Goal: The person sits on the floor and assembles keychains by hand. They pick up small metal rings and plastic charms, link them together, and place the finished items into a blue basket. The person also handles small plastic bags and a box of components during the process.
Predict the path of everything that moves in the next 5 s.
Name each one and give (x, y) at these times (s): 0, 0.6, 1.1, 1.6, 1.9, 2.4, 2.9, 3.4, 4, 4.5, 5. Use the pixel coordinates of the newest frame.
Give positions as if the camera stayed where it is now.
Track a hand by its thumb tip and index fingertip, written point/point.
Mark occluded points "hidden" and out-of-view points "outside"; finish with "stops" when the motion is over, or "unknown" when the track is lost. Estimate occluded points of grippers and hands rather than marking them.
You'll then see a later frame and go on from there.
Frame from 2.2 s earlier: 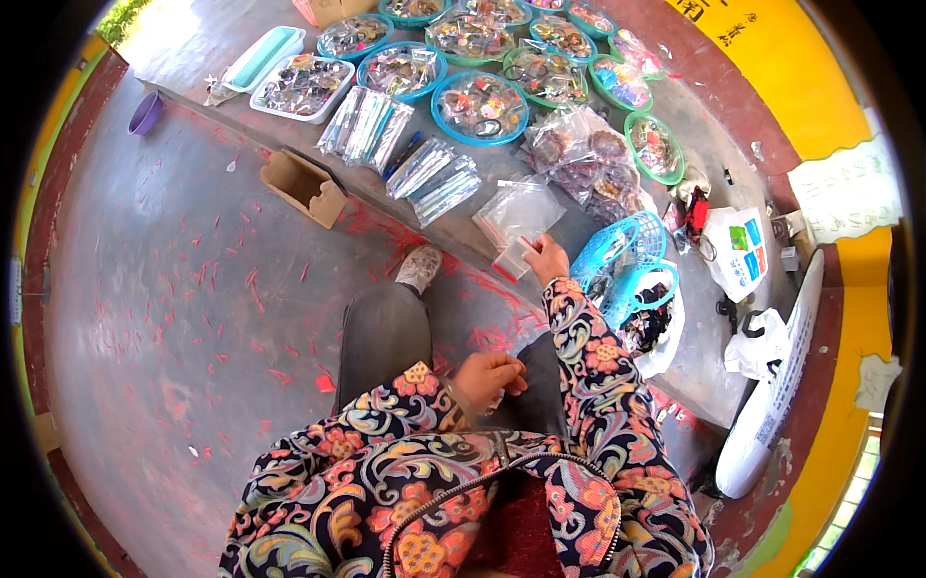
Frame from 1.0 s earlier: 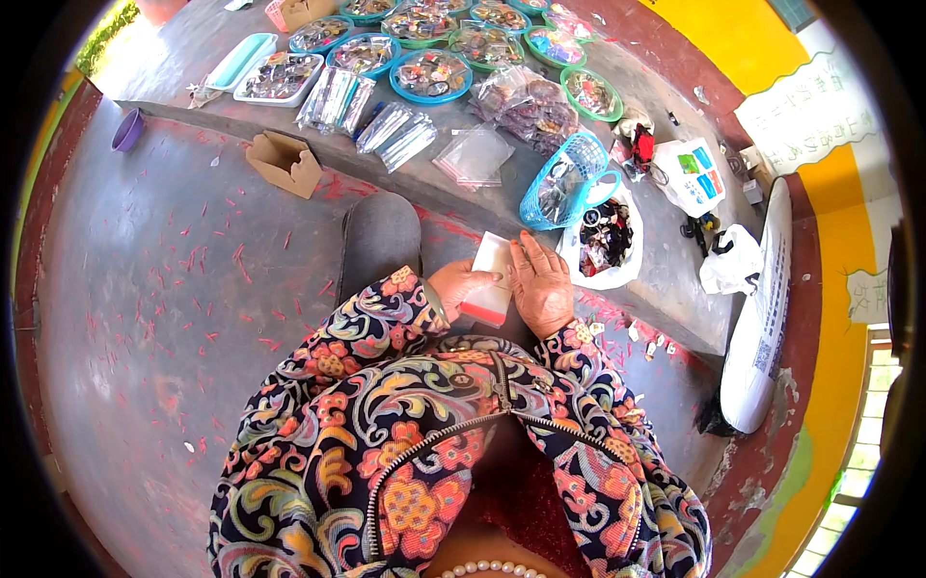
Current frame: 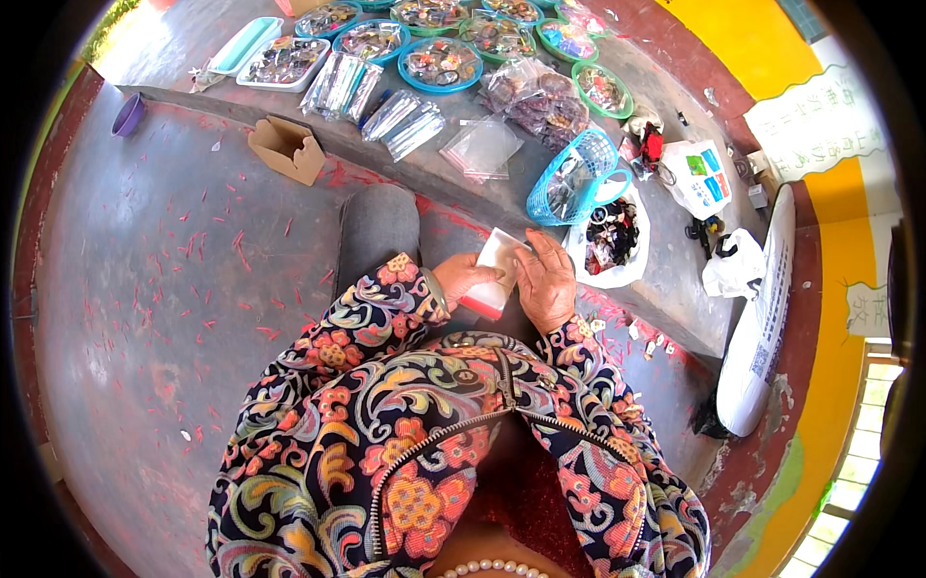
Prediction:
stack of small zip bags with red strip: (493, 273) (496, 276) (497, 276) (496, 278) (495, 280) (488, 264) (467, 229) (490, 180) (502, 185) stops
single small clear zip bag: hidden hidden hidden hidden (515, 269) (554, 245) (481, 273) (476, 253) (481, 247) (494, 260) (497, 278)
left hand: (500, 273)/(505, 273) (502, 281)/(508, 277) (503, 282)/(510, 277) (503, 291)/(513, 275) (503, 298)/(514, 276) (494, 275)/(501, 256) (464, 234)/(461, 223) (472, 255)/(472, 244) (471, 230)/(482, 238) (482, 242)/(490, 244) (490, 258)/(498, 262)
right hand: (524, 266)/(525, 248) (523, 253)/(527, 252) (534, 257)/(535, 247) (526, 257)/(526, 252) (533, 250)/(532, 247) (588, 229)/(581, 228) (488, 251)/(483, 253) (496, 196)/(496, 199) (518, 204)/(505, 199) (522, 267)/(521, 257) (514, 282)/(509, 282)

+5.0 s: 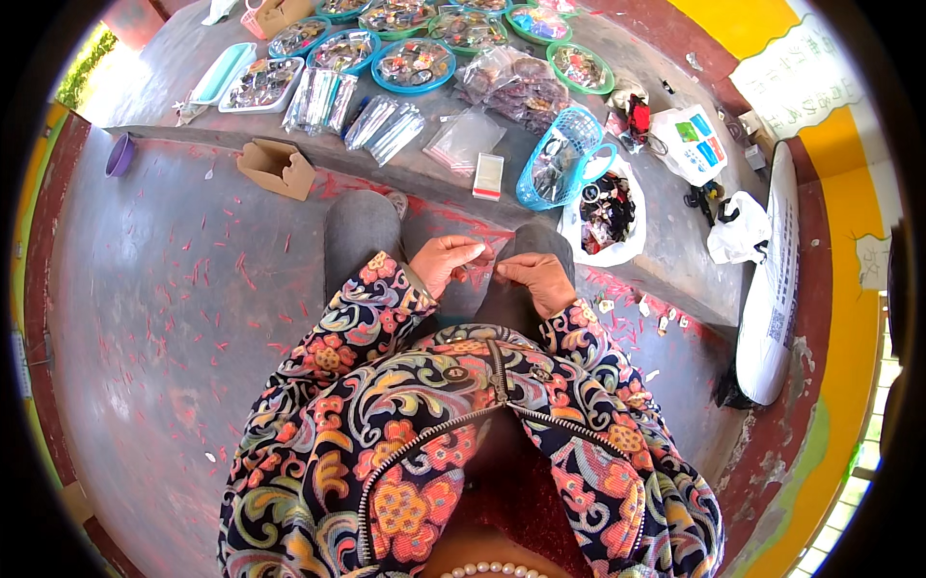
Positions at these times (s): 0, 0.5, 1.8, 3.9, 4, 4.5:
single small clear zip bag: (486, 266) (505, 265) (501, 252) (499, 262) (483, 261) (495, 258)
left hand: (476, 247)/(486, 250) (478, 253)/(487, 249) (477, 249)/(487, 247) (486, 258)/(472, 268) (487, 252)/(474, 266) (483, 253)/(481, 263)
right hand: (504, 268)/(500, 269) (504, 264)/(508, 266) (510, 269)/(505, 259) (517, 239)/(510, 249) (517, 240)/(510, 250) (523, 238)/(514, 244)

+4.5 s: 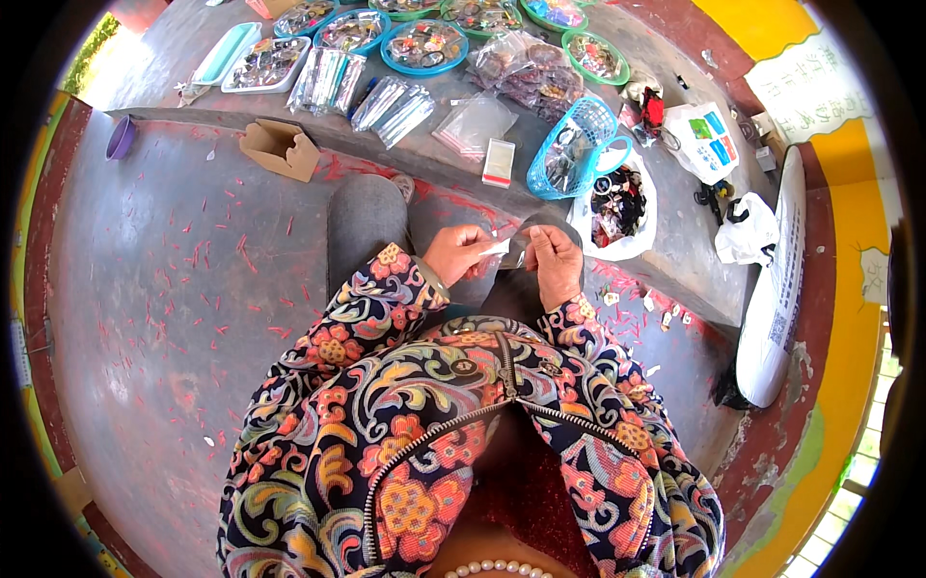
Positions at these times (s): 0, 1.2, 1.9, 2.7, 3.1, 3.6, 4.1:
single small clear zip bag: (506, 250) (491, 252) (488, 259) (489, 250) (499, 247) stops
left hand: (495, 244)/(492, 254) (481, 248)/(475, 243) (487, 257)/(487, 250) (484, 238)/(497, 228) (486, 240)/(500, 232) stops
right hand: (536, 230)/(527, 235) (517, 251)/(510, 237) (500, 275)/(498, 270) (521, 243)/(499, 242) stops

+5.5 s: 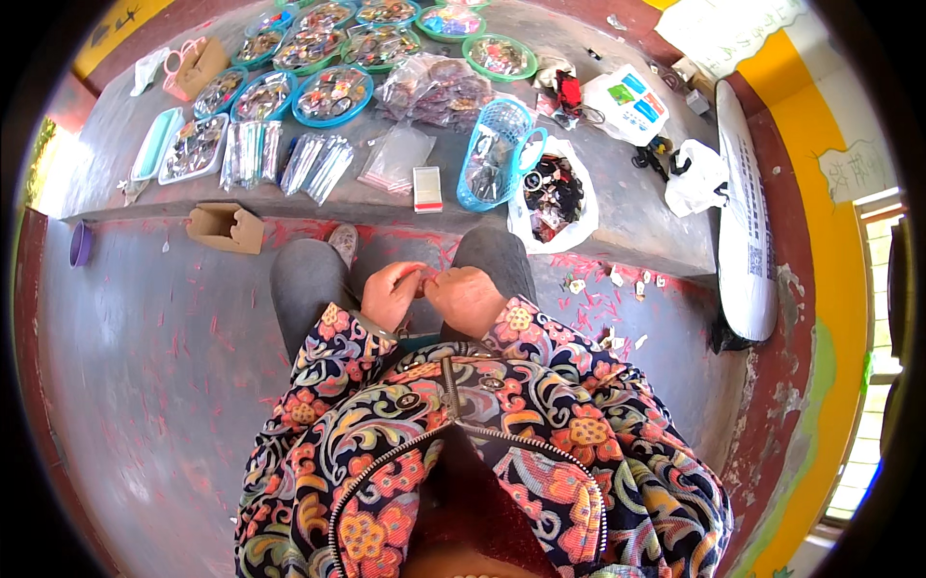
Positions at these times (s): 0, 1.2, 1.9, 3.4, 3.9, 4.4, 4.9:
black hair tie with lilac bow: hidden hidden hidden (565, 204) (486, 252) (465, 274) (461, 256)
pink and gold hair ornament: hidden hidden hidden (551, 194) (471, 233) (441, 259) (432, 257)
right hand: (441, 300)/(437, 292) (528, 245)/(530, 245) (530, 224)/(526, 226) (580, 195)/(573, 194) (517, 245)/(508, 250) (474, 245)/(464, 252) (472, 235)/(459, 242)

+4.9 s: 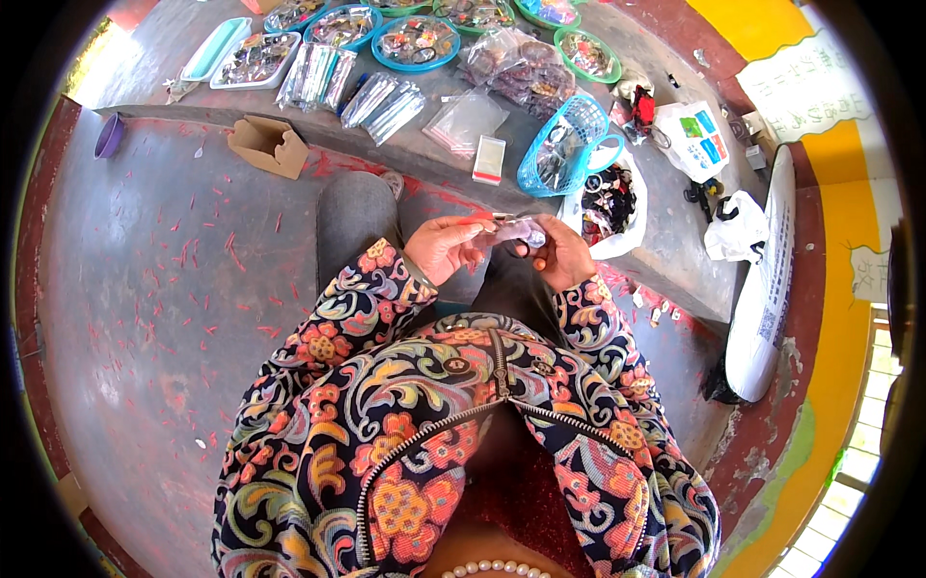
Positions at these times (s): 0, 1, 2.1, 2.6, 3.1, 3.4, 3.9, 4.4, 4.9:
black hair tie with lilac bow: (528, 234) (518, 232) (558, 230) (591, 226) (543, 265) (605, 238) (570, 214) (508, 223) (507, 221)
pink and gold hair ornament: (501, 227) (508, 220) (501, 228) (504, 230) (516, 232) (602, 215) hidden hidden hidden
right hand: (544, 217)/(528, 220) (519, 236)/(514, 230) (573, 216)/(565, 212) (604, 218)/(599, 212) (532, 233)/(526, 230) (612, 216)/(609, 218) (593, 210)/(579, 202) (514, 237)/(519, 208) (514, 240)/(501, 227)

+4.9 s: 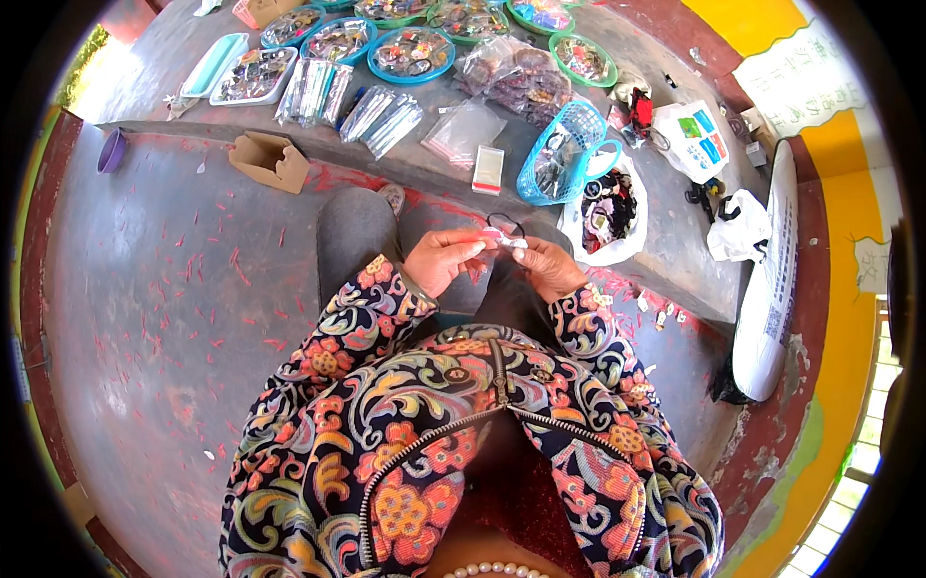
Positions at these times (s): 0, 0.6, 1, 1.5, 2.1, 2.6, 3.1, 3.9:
single small clear zip bag: (482, 243) (487, 244) (485, 257) (483, 272) (484, 275) (490, 260) (485, 268) (487, 256)
black hair tie with lilac bow: (506, 233) (525, 226) (498, 246) (493, 257) (487, 272) (493, 254) (485, 265) (486, 251)
left hand: (473, 242)/(489, 238) (479, 250)/(486, 253) (481, 258)/(486, 260) (483, 264)/(497, 259) (485, 262)/(501, 254) (479, 252)/(497, 246) (481, 253)/(501, 246) (472, 250)/(492, 240)
right hand: (513, 251)/(501, 238) (540, 233)/(544, 219) (519, 249)/(514, 226) (514, 257)/(505, 236) (504, 269)/(493, 241) (510, 257)/(508, 240) (500, 269)/(497, 263) (517, 260)/(507, 249)

